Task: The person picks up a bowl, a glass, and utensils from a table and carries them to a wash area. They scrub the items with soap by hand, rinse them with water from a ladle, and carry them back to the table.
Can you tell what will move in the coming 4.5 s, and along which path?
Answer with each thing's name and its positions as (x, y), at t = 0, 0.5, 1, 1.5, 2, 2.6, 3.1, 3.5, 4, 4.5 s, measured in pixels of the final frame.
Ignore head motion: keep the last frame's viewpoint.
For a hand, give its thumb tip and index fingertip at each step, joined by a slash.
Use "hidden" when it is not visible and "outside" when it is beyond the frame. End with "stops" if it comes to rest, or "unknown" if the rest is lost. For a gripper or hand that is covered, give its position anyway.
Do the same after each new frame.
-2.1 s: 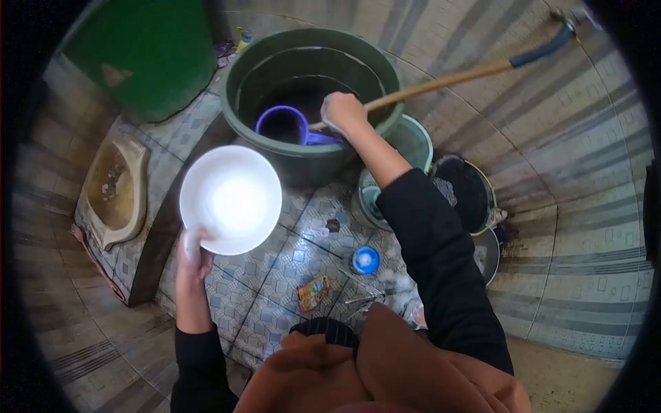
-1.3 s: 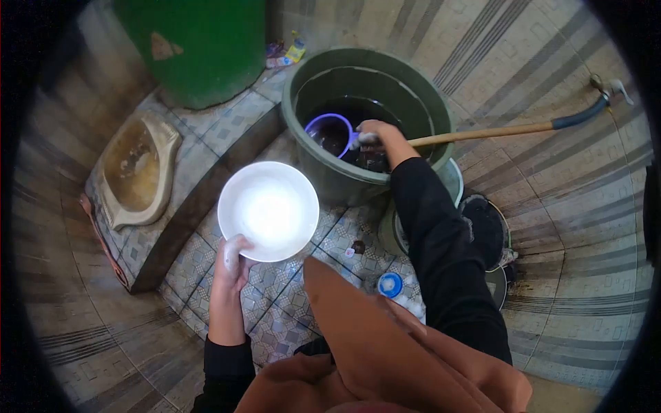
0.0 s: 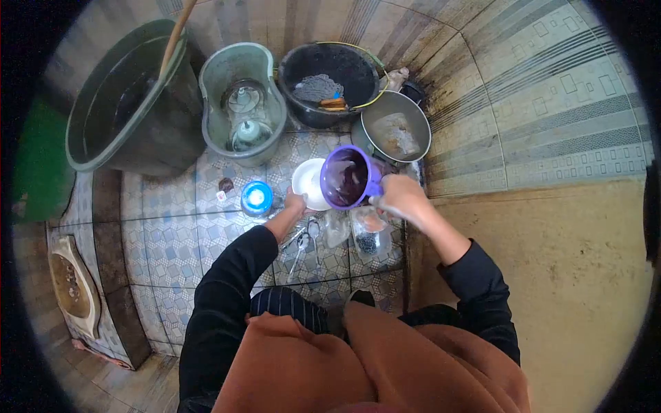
purple plastic water ladle: (348, 177) (355, 185) (369, 175) (375, 147) (375, 147) (363, 137) (359, 141) (392, 129) (118, 21) (113, 131)
white bowl: (312, 184) (313, 178) (315, 173) (325, 178) (325, 179) (321, 179) (321, 180) (326, 169) (270, 168) (153, 204)
left hand: (306, 193)/(296, 182) (326, 200)/(325, 183) (334, 194)/(330, 178) (324, 156)/(317, 152) (324, 160)/(322, 151) (327, 182)/(334, 173) (329, 199)/(326, 187) (320, 181)/(319, 175) (268, 206)/(265, 198) (157, 241)/(161, 236)
right hand: (379, 202)/(387, 199) (372, 211)/(385, 209) (390, 208)/(396, 205) (400, 190)/(400, 188) (397, 187)/(397, 187) (384, 183)/(383, 185) (385, 195)/(384, 194) (419, 189)/(419, 185) (178, 54)/(182, 31) (136, 120)/(139, 117)

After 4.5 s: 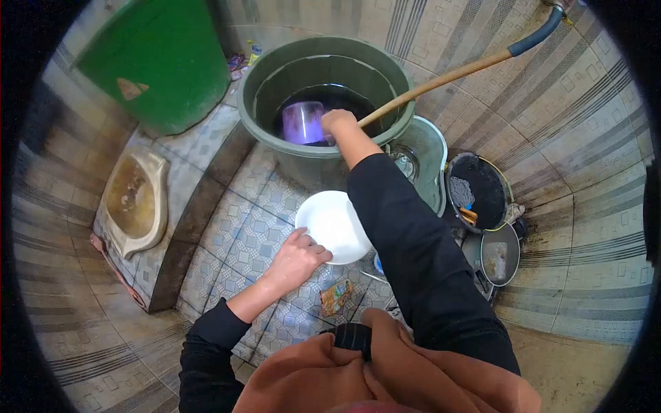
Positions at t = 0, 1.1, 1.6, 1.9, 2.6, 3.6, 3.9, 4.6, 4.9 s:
purple plastic water ladle: (304, 123) (498, 275) (483, 286) (488, 283) (502, 270) (509, 274) (518, 266) (291, 103) (298, 115)
white bowl: (333, 227) (435, 277) (426, 265) (422, 268) (450, 270) (459, 270) (448, 276) (227, 258) (224, 260)
left hand: (319, 259)/(324, 257) (420, 291)/(421, 291) (429, 289)/(434, 281) (430, 285)/(437, 273) (450, 260)/(450, 260) (447, 294)/(446, 281) (447, 258)/(446, 261) (246, 271)/(244, 262) (241, 272)/(240, 258)
right hand: (328, 131)/(330, 129) (510, 312)/(509, 310) (482, 322)/(487, 318) (485, 323)/(490, 322) (492, 316)/(498, 311) (492, 329)/(498, 323) (516, 312)/(521, 308) (308, 113)/(321, 107) (313, 124)/(319, 115)

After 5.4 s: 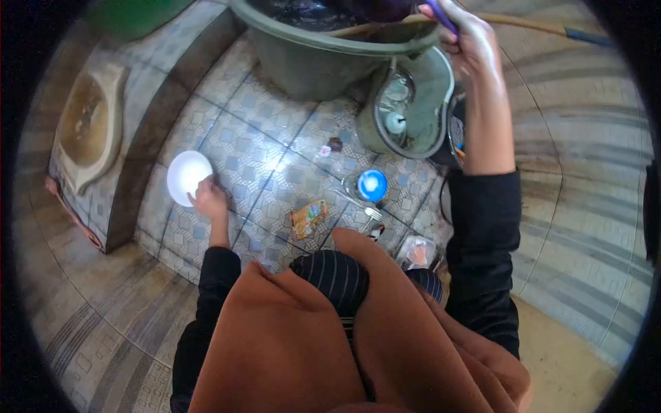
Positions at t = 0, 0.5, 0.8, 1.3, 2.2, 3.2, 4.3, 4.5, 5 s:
purple plastic water ladle: (380, 9) (527, 183) (485, 235) (486, 242) (488, 240) (425, 184) (455, 179) (537, 130) outside
round blue lid: (373, 185) (379, 187) (417, 200) hidden hidden (200, 175) (196, 184) stops
clear drinking glass: (356, 186) (356, 186) (356, 186) (356, 186) (356, 186) (356, 186) (382, 196) (375, 206) (361, 169)
left hand: (215, 184)/(214, 174) (373, 201)/(386, 184) (420, 200)/(421, 195) (427, 204)/(432, 201) (433, 204)/(442, 203) (208, 189)/(205, 184) (380, 209)/(379, 177) (388, 194)/(378, 189) (372, 188)/(353, 149)
right hand: outside/(430, 8) (555, 246)/(542, 239) (492, 269)/(492, 266) (486, 269)/(488, 268) (481, 269)/(485, 267) (471, 250)/(464, 243) (441, 247)/(451, 241) (516, 205)/(529, 199) (326, 22)/(328, 19)

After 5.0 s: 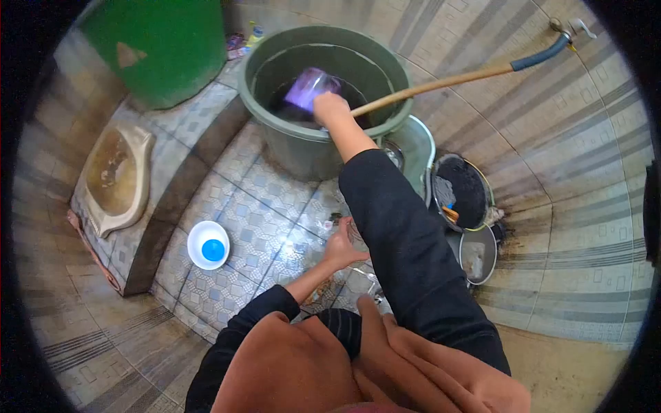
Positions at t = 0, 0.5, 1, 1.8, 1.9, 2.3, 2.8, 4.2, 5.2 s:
purple plastic water ladle: (312, 90) (363, 69) (493, 242) (485, 271) (483, 271) (492, 267) (499, 263) (353, 62) (500, 272)
clear drinking glass: (356, 237) (385, 242) (437, 260) (427, 255) (428, 251) (433, 252) (446, 260) (360, 210) (445, 264)
left hand: (367, 253)/(348, 221) (384, 257)/(378, 223) (432, 274)/(438, 244) (435, 237)/(440, 249) (434, 235)/(443, 245) (438, 257)/(433, 249) (438, 269)/(452, 244) (369, 230)/(352, 193) (455, 256)/(451, 255)
right hand: (317, 112)/(319, 109) (418, 86)/(407, 94) (515, 275)/(513, 272) (488, 305)/(490, 302) (486, 305)/(488, 301) (489, 304)/(492, 300) (485, 311)/(491, 306) (417, 88)/(406, 86) (495, 325)/(500, 320)

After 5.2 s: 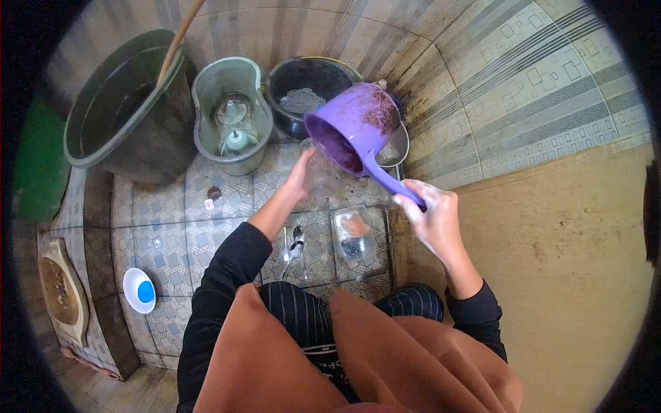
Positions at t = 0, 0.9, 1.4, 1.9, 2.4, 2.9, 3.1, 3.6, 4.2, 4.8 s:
purple plastic water ladle: (353, 127) (111, 78) (111, 127) (93, 101) (213, 118) (332, 166) (332, 173) (327, 167) (343, 151) (346, 128)
clear drinking glass: (321, 165) (164, 291) (152, 333) (153, 336) (153, 330) stops
metal fork: (263, 226) (263, 226) (263, 226) (263, 226) (263, 226) (283, 210) (288, 207) (298, 219) (308, 165) (301, 171)
left hand: (319, 149)/(324, 152) (170, 287)/(148, 293) (146, 323)/(143, 343) (147, 324)/(146, 346) (241, 235)/(233, 221) (288, 219)/(278, 210) (291, 214)/(284, 205) (303, 174)/(307, 175) (314, 171)/(313, 163) (292, 147)/(299, 140)
right hand: (401, 197)/(407, 186) (157, 78)/(166, 69) (121, 131)/(122, 123) (116, 62)/(119, 67) (322, 99)/(302, 111) (402, 200)/(394, 197) (394, 205)/(390, 204) (363, 206)/(368, 201) (372, 200)/(378, 195) (398, 175)/(397, 172)

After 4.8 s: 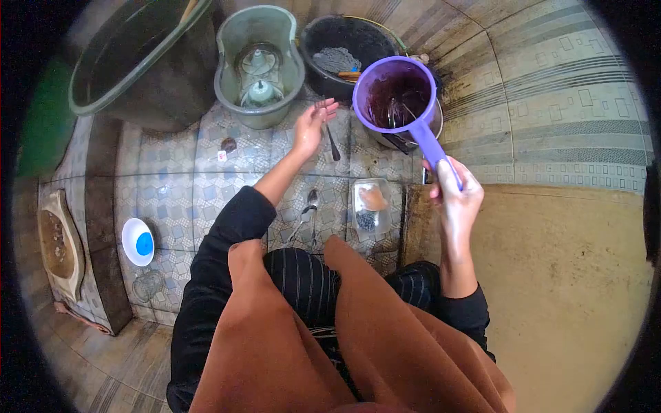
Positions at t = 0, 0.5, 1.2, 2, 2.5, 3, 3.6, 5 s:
purple plastic water ladle: (395, 97) (149, 76) (118, 61) outside (388, 125) (378, 161) (357, 164) (386, 106)
metal fork: (329, 133) (149, 208) (148, 240) stops
pair of metal spoons: (309, 212) (309, 212) (309, 212) (309, 212) (313, 204) (316, 203) (318, 196) (329, 120)
left hand: (324, 106)/(332, 101) (133, 198)/(134, 192) (133, 237)/(122, 243) (271, 163)/(275, 153) (319, 215)/(302, 198) (315, 204)/(311, 185) (323, 188)/(318, 174) (337, 120)/(335, 125)
right hand: (443, 162)/(440, 157) (273, 75)/(261, 79) (124, 62)/(132, 55) outside (473, 183)/(453, 177) (438, 208)/(430, 202) (405, 212)/(402, 208) (412, 178)/(417, 168)

